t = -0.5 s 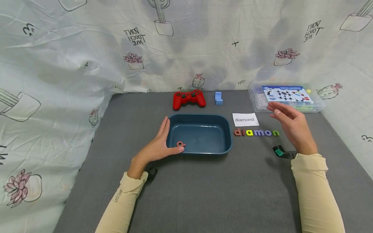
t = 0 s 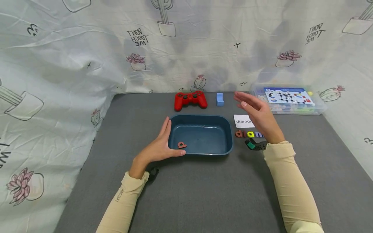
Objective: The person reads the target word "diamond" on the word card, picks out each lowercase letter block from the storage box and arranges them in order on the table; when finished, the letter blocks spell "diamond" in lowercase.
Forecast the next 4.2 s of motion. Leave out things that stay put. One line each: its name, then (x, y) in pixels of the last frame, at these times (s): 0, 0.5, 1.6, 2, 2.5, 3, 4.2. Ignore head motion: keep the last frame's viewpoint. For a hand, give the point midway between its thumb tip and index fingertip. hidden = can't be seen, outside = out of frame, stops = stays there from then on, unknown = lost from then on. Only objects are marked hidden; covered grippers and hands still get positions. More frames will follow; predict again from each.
reddish-brown letter d block: (182, 145) (182, 145) (182, 145) (188, 143) (195, 142) (197, 140) (214, 113)
right hand: (238, 98) (203, 99) (179, 145) (186, 146) (190, 143) (194, 142) (209, 110)

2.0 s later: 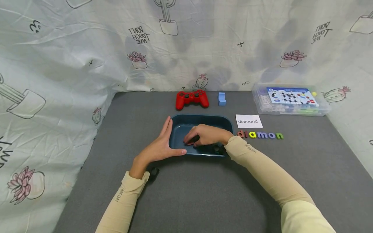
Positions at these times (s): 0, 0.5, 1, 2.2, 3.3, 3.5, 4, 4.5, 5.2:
reddish-brown letter d block: (189, 143) (196, 142) (198, 140) (216, 113) (265, 123) (271, 125) (283, 128) (286, 134) (287, 135)
right hand: (187, 146) (191, 144) (195, 143) (210, 110) (265, 118) (271, 120) (280, 125) (285, 131) (288, 134)

